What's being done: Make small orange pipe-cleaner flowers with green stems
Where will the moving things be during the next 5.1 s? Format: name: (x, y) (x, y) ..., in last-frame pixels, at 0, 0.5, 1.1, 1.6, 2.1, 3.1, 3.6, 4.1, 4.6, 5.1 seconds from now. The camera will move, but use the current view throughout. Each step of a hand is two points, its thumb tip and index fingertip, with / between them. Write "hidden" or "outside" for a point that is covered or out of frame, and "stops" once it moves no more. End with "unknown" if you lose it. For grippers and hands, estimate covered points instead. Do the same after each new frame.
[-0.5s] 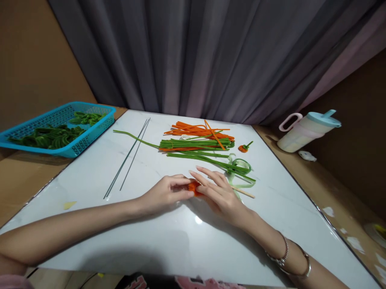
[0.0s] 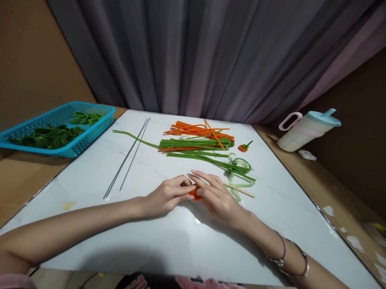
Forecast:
orange pipe-cleaner flower with green stem: (195, 193) (198, 191) (196, 180) (196, 178) (193, 181) (192, 193) (191, 195) (195, 193) (193, 194) (197, 190)
left hand: (191, 196)/(201, 197) (194, 206)/(202, 189) (193, 190)/(191, 192) (193, 180)/(190, 189) (190, 183)/(190, 190) (194, 202)/(192, 199) (192, 200)/(195, 199) (195, 200)/(196, 199) (194, 201)/(199, 192) (193, 198)/(198, 185)
right hand: (203, 192)/(194, 198) (204, 195)/(198, 198) (200, 186)/(196, 184) (203, 181)/(200, 179) (199, 183)/(198, 180) (196, 195)/(194, 196) (197, 198)/(193, 198) (197, 194)/(194, 191) (196, 202)/(195, 193) (200, 193)/(200, 183)

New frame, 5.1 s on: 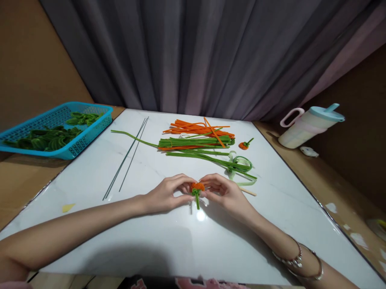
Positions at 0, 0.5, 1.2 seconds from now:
left hand: (194, 198)/(198, 185) (191, 192)/(202, 187) (194, 184)/(198, 185)
right hand: (201, 193)/(201, 183) (202, 190)/(198, 188) (210, 203)/(194, 199)

